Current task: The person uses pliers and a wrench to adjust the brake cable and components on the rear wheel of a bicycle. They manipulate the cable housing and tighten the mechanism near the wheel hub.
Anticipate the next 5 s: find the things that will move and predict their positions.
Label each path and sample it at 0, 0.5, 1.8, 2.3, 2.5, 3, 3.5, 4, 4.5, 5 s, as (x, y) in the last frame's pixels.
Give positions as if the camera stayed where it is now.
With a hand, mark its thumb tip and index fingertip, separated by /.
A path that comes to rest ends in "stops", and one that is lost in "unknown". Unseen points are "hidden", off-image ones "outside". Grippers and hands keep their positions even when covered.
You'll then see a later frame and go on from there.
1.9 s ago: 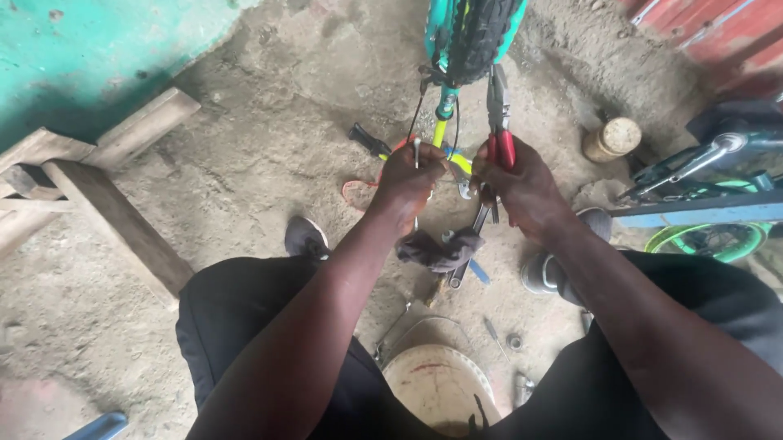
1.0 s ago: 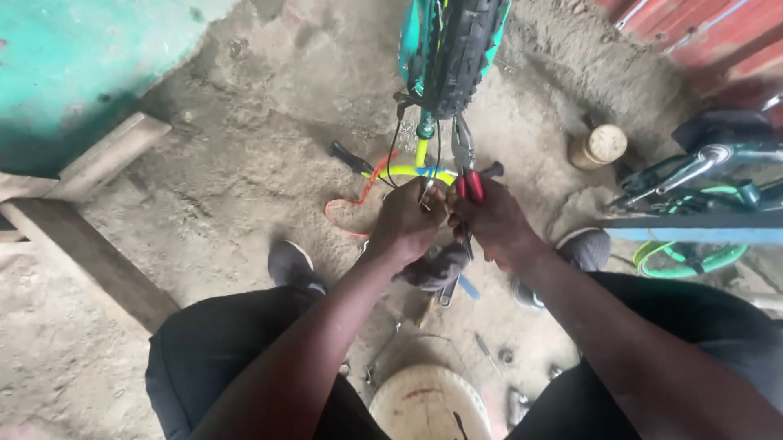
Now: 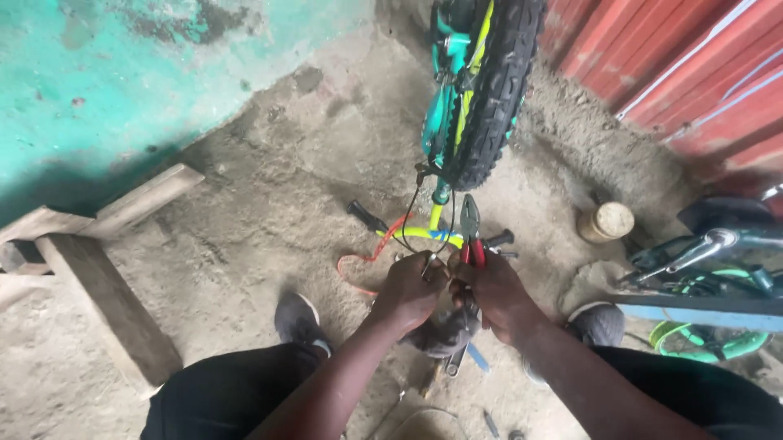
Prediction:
red-handled pliers: (471, 235) (476, 225) (467, 235) (466, 238) (463, 237) (466, 237) (437, 244) (434, 250) stops
small silver wrench: (427, 265) (427, 254) (423, 261) (425, 262) (425, 261) (426, 260) (379, 220) stops
black brake cable: (406, 222) (404, 209) (398, 221) (398, 221) (398, 219) (399, 218) (402, 201) stops
left hand: (440, 273)/(441, 282) (443, 268)/(444, 273) (433, 268)/(436, 272) (431, 272)/(436, 274) (431, 274)/(436, 277) (431, 270)/(438, 271) (408, 227)/(410, 226) (402, 224)/(402, 219) stops
right hand: (452, 267)/(450, 270) (457, 258)/(454, 261) (445, 269)/(447, 265) (443, 274)/(446, 267) (443, 275)/(446, 269) (446, 273)/(447, 265) (444, 270)/(438, 278) (449, 284)/(435, 263) (441, 282)/(441, 253) (439, 287)/(433, 276)

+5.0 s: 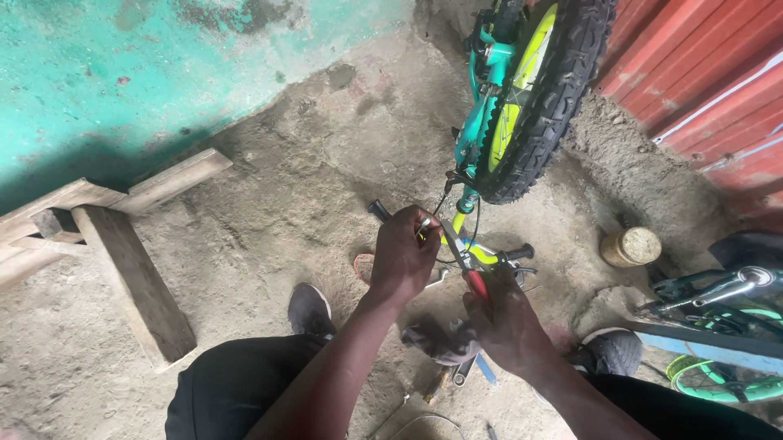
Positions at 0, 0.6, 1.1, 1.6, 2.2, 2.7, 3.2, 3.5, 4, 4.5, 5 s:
right hand: (471, 297)/(464, 285) (474, 293)/(461, 272) (469, 296)/(459, 302) (466, 296)/(453, 298) (475, 294)/(458, 292) (467, 294)/(456, 309) (468, 293)/(457, 300) (470, 289)/(456, 302) (478, 295)/(467, 295) (479, 300)/(459, 288) (470, 291)/(453, 285)

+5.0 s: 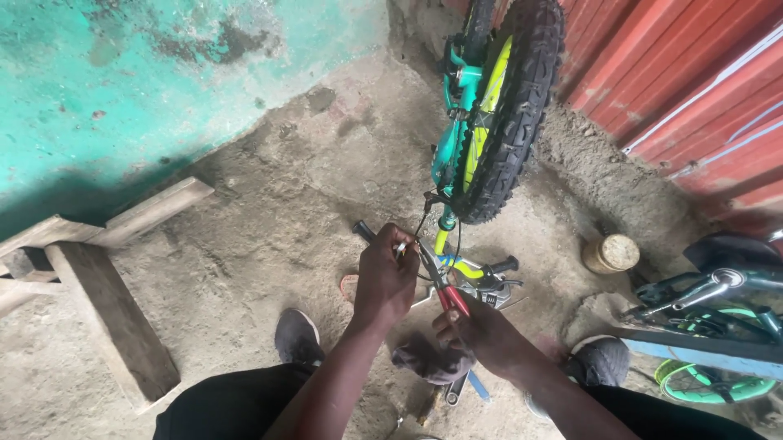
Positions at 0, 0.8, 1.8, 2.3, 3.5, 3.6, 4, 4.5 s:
right hand: (453, 310)/(437, 305) (461, 319)/(440, 303) (463, 321)/(444, 293) (460, 308)/(450, 299) (462, 309)/(452, 303) (466, 310)/(454, 300) (471, 312)/(458, 290) (456, 311)/(450, 306)

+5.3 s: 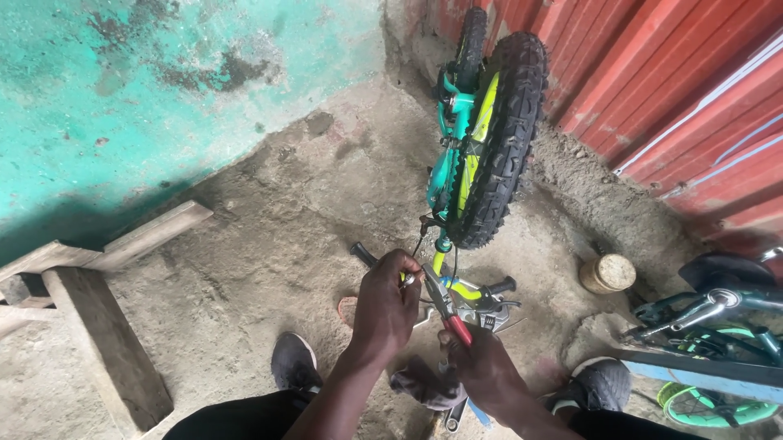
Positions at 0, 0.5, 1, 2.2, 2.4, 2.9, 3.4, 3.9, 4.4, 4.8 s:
right hand: (445, 339)/(443, 357) (442, 347)/(443, 355) (447, 347)/(439, 347) (451, 334)/(442, 328) (451, 335)/(442, 325) (453, 341)/(441, 335) (451, 336)/(440, 327) (454, 347)/(440, 338) (445, 341)/(439, 360) (446, 333)/(429, 350)

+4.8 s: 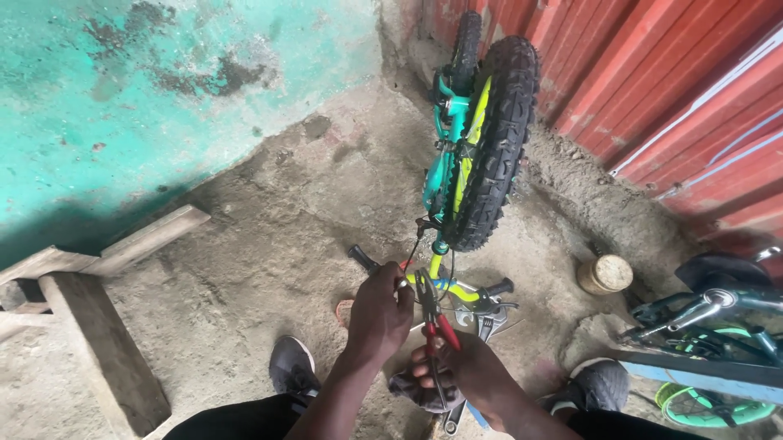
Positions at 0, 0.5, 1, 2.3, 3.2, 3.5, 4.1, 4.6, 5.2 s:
red-handled pliers: (432, 315) (433, 301) (447, 349) (445, 360) stops
small silver wrench: (400, 286) (386, 252) (397, 248) (480, 287) (491, 281) (487, 278) (473, 294) (465, 289) (459, 284)
black brake cable: (412, 251) (409, 265) (402, 298) (409, 261) (414, 252) stops
left hand: (404, 289)/(403, 290) (395, 259)/(393, 256) (412, 263)/(413, 266) (447, 300)/(446, 310) (459, 290)/(454, 293) (450, 286)/(453, 294) (410, 280)/(410, 278) (427, 299)/(436, 294) (437, 284)/(434, 291)
right hand: (436, 335)/(420, 353) (431, 324)/(421, 322) (454, 371)/(461, 362) (466, 296)/(455, 300) (465, 299)/(466, 290) (464, 299)/(461, 289) (444, 310)/(453, 313) (437, 297)/(441, 294) (437, 292)/(434, 290)

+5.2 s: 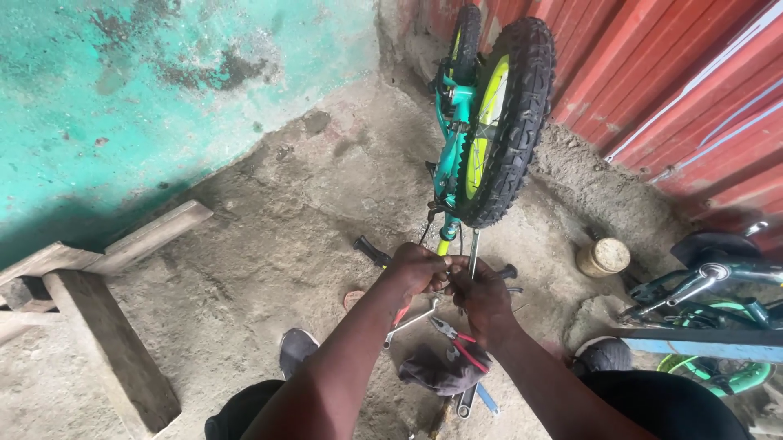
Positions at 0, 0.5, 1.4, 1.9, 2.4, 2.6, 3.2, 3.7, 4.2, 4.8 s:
small silver wrench: (472, 258) (515, 247) (509, 251) (506, 250) (511, 247) (510, 246) (508, 247) stops
black brake cable: (425, 235) (424, 225) (426, 280) (421, 280) (416, 274) (413, 261) (410, 258) (413, 255) (413, 264) (413, 254)
left hand: (448, 262)/(445, 269) (438, 245)/(445, 249) (426, 211)/(426, 210) (440, 208)/(437, 199) (426, 212)/(433, 206) (423, 205)/(427, 203) (419, 200)/(418, 187) (416, 205)/(423, 202) (418, 205)/(425, 201) (412, 216)/(414, 193)
right hand: (452, 266)/(448, 264) (487, 259)/(481, 257) (483, 266)/(481, 262) (481, 265)/(478, 262) (486, 264)/(483, 260) (485, 263)/(481, 259) stops

